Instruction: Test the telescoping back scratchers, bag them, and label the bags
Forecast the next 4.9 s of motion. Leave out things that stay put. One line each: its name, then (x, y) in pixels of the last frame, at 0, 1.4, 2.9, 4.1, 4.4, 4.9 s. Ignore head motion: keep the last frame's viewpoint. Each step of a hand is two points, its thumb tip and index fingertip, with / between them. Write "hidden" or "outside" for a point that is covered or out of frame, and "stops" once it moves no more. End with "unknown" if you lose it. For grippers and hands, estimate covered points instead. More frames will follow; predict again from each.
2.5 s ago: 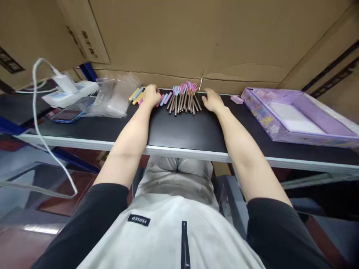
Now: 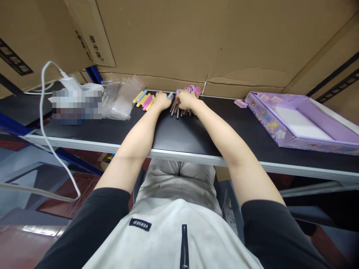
telescoping back scratcher with blue claw: (178, 103) (208, 97) (210, 97) (205, 98) (205, 98) (203, 97)
light blue handle grip: (169, 97) (177, 96) (179, 94) (183, 96) stops
left hand: (171, 97)/(168, 98) (172, 99)/(176, 96) (178, 98)/(181, 96) (181, 99)/(184, 97) stops
right hand: (178, 105)/(176, 104) (202, 98)/(199, 97) (202, 99)/(200, 101) (197, 99)/(197, 100) (201, 97)/(200, 102) (199, 96)/(198, 100)

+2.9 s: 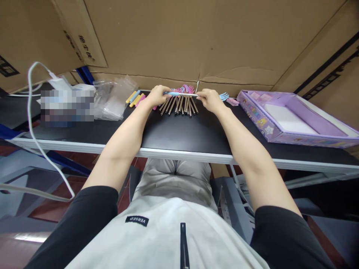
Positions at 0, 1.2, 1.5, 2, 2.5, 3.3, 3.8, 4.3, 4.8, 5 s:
telescoping back scratcher with blue claw: (202, 96) (198, 97) (197, 96) (195, 96) (192, 96) (204, 96) (201, 104) stops
light blue handle grip: (172, 93) (175, 95) (176, 94) (175, 95) (175, 96) (203, 108) (204, 113) stops
left hand: (171, 97)/(174, 95) (173, 98)/(177, 96) (173, 97)/(177, 94) (175, 98)/(178, 96) (177, 99)/(179, 96) (185, 93)/(184, 96) (165, 94)/(165, 95) (161, 96)/(162, 98) stops
right hand: (194, 98)/(193, 100) (190, 98)/(189, 98) (193, 95)/(193, 101) (191, 95)/(190, 99) (190, 96)/(188, 98) (198, 90)/(197, 90) (202, 101)/(198, 100) (207, 107)/(205, 104) (205, 103)/(204, 105) (198, 105)/(201, 105)

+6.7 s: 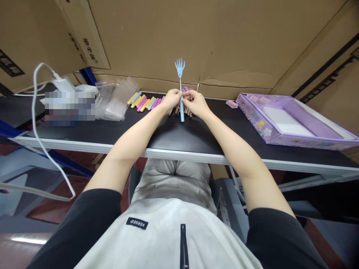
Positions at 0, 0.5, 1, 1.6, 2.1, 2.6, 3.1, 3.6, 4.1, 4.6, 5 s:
telescoping back scratcher with blue claw: (181, 90) (192, 93) (193, 92) (193, 89) (190, 91) (191, 89) (192, 81) (194, 84) (193, 84) (194, 88) (189, 87)
light blue handle grip: (182, 110) (178, 102) (179, 99) (179, 93) (177, 95) (176, 94) (160, 85) (157, 86) (165, 87) (181, 93) (176, 89)
left hand: (181, 92)/(183, 96) (186, 95)/(186, 102) (183, 100)/(180, 101) (183, 95)/(183, 95) (180, 98)/(180, 95) (178, 97)/(181, 94) (162, 88)/(164, 87) (158, 89)/(160, 89) (165, 90)/(167, 92) (180, 94)/(178, 98) (175, 91)/(176, 93)
right hand: (178, 99)/(180, 97) (194, 76)/(195, 87) (199, 79)/(201, 89) (200, 79)/(201, 89) (197, 79)/(199, 90) (195, 78)/(200, 89) (228, 64)/(223, 79) (234, 69)/(233, 82) (217, 72)/(224, 85) (201, 76)/(206, 89) (201, 73)/(204, 87)

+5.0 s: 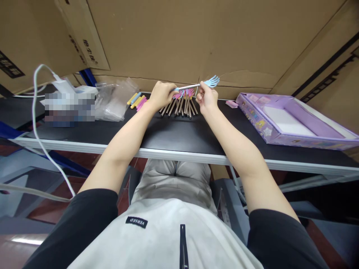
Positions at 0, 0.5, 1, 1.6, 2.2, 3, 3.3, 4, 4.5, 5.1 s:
telescoping back scratcher with blue claw: (188, 87) (192, 83) (190, 87) (192, 91) (192, 82) (192, 83) (194, 90) (196, 100) (186, 95) (183, 100)
light blue handle grip: (176, 90) (152, 85) (166, 89) (180, 93) (159, 85) (159, 87) (181, 94) (186, 116) (185, 109) (181, 108)
left hand: (175, 91)/(176, 94) (157, 84)/(155, 89) (166, 89)/(164, 93) (180, 95)/(179, 99) (162, 84)/(160, 88) (170, 90)/(170, 93) (179, 96)/(177, 100) (196, 105)/(189, 109) (192, 94)/(183, 103) (182, 98)/(182, 105)
right hand: (200, 73)/(203, 87) (233, 73)/(235, 84) (217, 81)/(222, 89) (196, 78)/(204, 91) (228, 78)/(230, 83) (214, 70)/(218, 86) (199, 76)/(208, 89) (198, 81)/(205, 89) (183, 95)/(191, 95) (177, 101)/(188, 97)

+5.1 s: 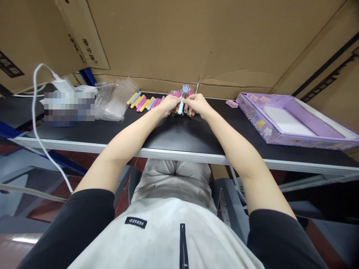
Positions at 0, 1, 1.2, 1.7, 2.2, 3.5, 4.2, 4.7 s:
telescoping back scratcher with blue claw: (183, 99) (204, 102) (205, 105) stops
light blue handle grip: (181, 108) (206, 109) (209, 112) (205, 114) stops
long clear plastic bag: hidden hidden hidden hidden hidden (115, 99) (117, 53) (144, 80)
left hand: (182, 98)/(182, 105) (180, 102)/(179, 106) (179, 102)/(178, 107) (180, 104)/(179, 109) (175, 97)/(175, 100) (128, 97)/(118, 94) (114, 68)/(113, 70) (152, 86)/(142, 79)
right hand: (177, 101)/(188, 97) (200, 105)/(206, 96) (203, 109)/(207, 101) (202, 111)/(203, 106) (203, 109)/(202, 112) (203, 110)/(202, 112) (203, 110)/(202, 112) (203, 101)/(206, 100)

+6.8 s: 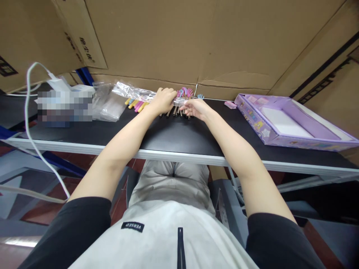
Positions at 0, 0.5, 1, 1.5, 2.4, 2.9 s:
telescoping back scratcher with blue claw: (203, 107) (202, 108) (208, 108) (203, 92) (192, 100) (193, 100)
light blue handle grip: hidden (205, 115) (217, 117) (215, 94) (206, 99) (208, 98)
long clear plastic bag: (149, 96) (147, 98) (147, 98) (142, 97) stops
left hand: (171, 102)/(175, 100) (166, 104)/(171, 103) (166, 104)/(170, 103) (162, 103)/(165, 102) (163, 105)/(164, 103) (165, 106)/(165, 103)
right hand: (184, 105)/(182, 103) (202, 106)/(203, 106) (206, 112)/(209, 109) (208, 95)/(212, 95) (198, 101)/(202, 100) (197, 98)/(203, 97)

